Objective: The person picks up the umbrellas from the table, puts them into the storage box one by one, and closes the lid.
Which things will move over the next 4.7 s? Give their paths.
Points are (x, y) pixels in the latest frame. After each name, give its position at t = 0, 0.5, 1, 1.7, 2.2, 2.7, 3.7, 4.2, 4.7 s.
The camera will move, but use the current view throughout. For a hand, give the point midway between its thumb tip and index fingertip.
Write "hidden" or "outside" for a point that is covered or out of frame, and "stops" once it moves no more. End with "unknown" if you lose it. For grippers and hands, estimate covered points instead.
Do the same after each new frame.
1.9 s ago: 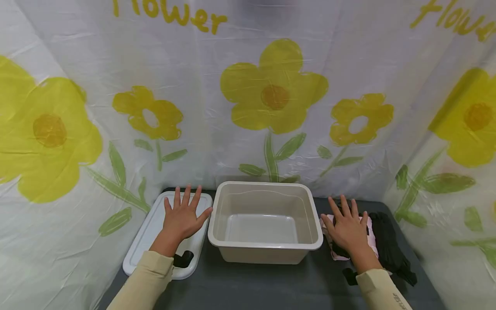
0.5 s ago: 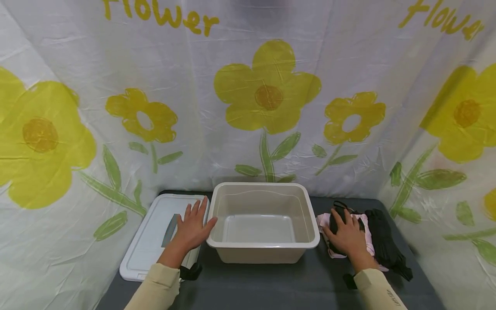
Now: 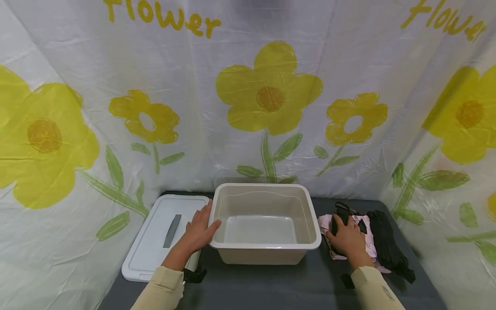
small black folded umbrella: (340, 230) (340, 230) (339, 226) (338, 222) (333, 217) (327, 209) (306, 204) (292, 204) (279, 209)
right hand: (326, 223) (326, 224) (326, 224) (327, 215) (326, 206) (320, 199) (298, 195) (282, 198) (268, 202)

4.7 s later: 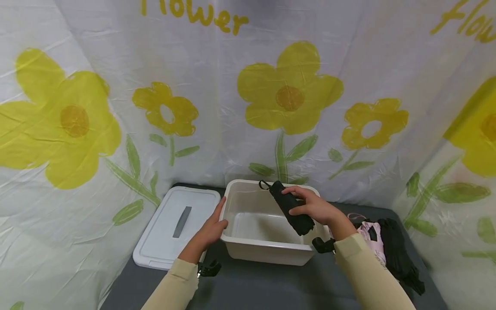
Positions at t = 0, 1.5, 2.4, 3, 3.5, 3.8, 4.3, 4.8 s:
small black folded umbrella: (291, 208) (270, 212) (261, 218) (246, 226) stops
right hand: (280, 202) (257, 207) (248, 214) (243, 206) (244, 205) (250, 205) (261, 205) (276, 206)

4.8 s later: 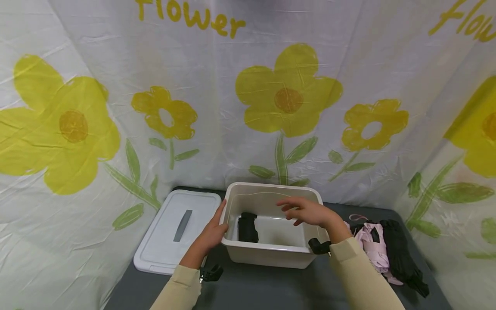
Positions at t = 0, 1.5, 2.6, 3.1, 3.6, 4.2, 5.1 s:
right hand: (276, 209) (318, 205) (327, 223) (328, 230) (328, 232) (326, 236) (331, 238)

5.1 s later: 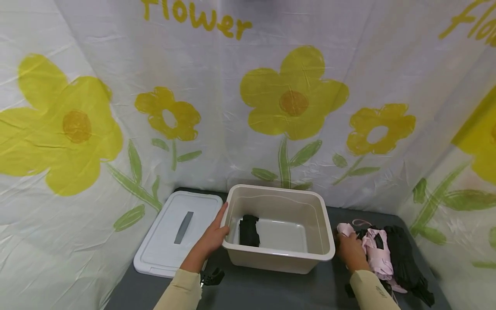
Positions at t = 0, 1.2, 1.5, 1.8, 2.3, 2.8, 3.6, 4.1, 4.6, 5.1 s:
pink folded umbrella: (350, 243) (350, 233) (349, 231) (350, 229) (348, 223) (340, 216) (319, 204) (305, 202) (292, 204) (285, 206)
right hand: (333, 242) (338, 229) (339, 226) (341, 222) (340, 217) (332, 210) (310, 200) (295, 199) (282, 203) (275, 205)

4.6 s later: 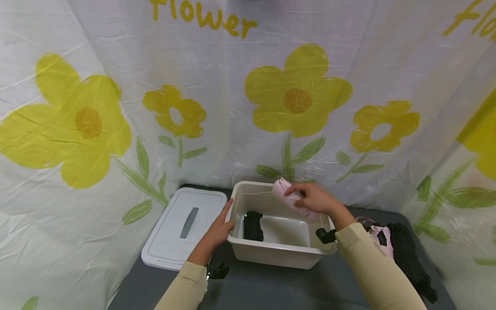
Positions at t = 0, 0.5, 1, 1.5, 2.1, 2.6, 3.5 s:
pink folded umbrella: (295, 200) (288, 202) (285, 208) (284, 213) (285, 218) (277, 222) (268, 230)
right hand: (286, 199) (278, 202) (275, 207) (274, 213) (277, 217) (268, 217) (265, 209)

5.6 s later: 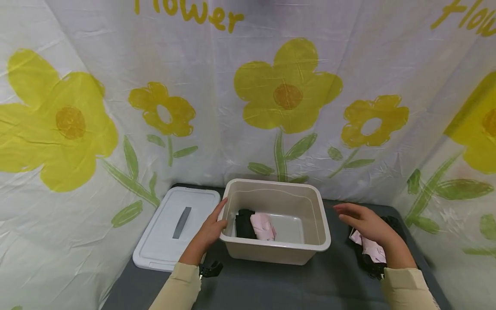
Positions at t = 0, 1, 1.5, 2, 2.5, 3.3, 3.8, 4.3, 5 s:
large black folded umbrella: (396, 238) (396, 238) (396, 238) (401, 248) (402, 246) (395, 228) (377, 223) (356, 220) (334, 207)
right hand: (332, 211) (366, 222) (379, 230) (378, 239) (382, 238) (377, 220) (362, 215) (343, 211) (322, 200)

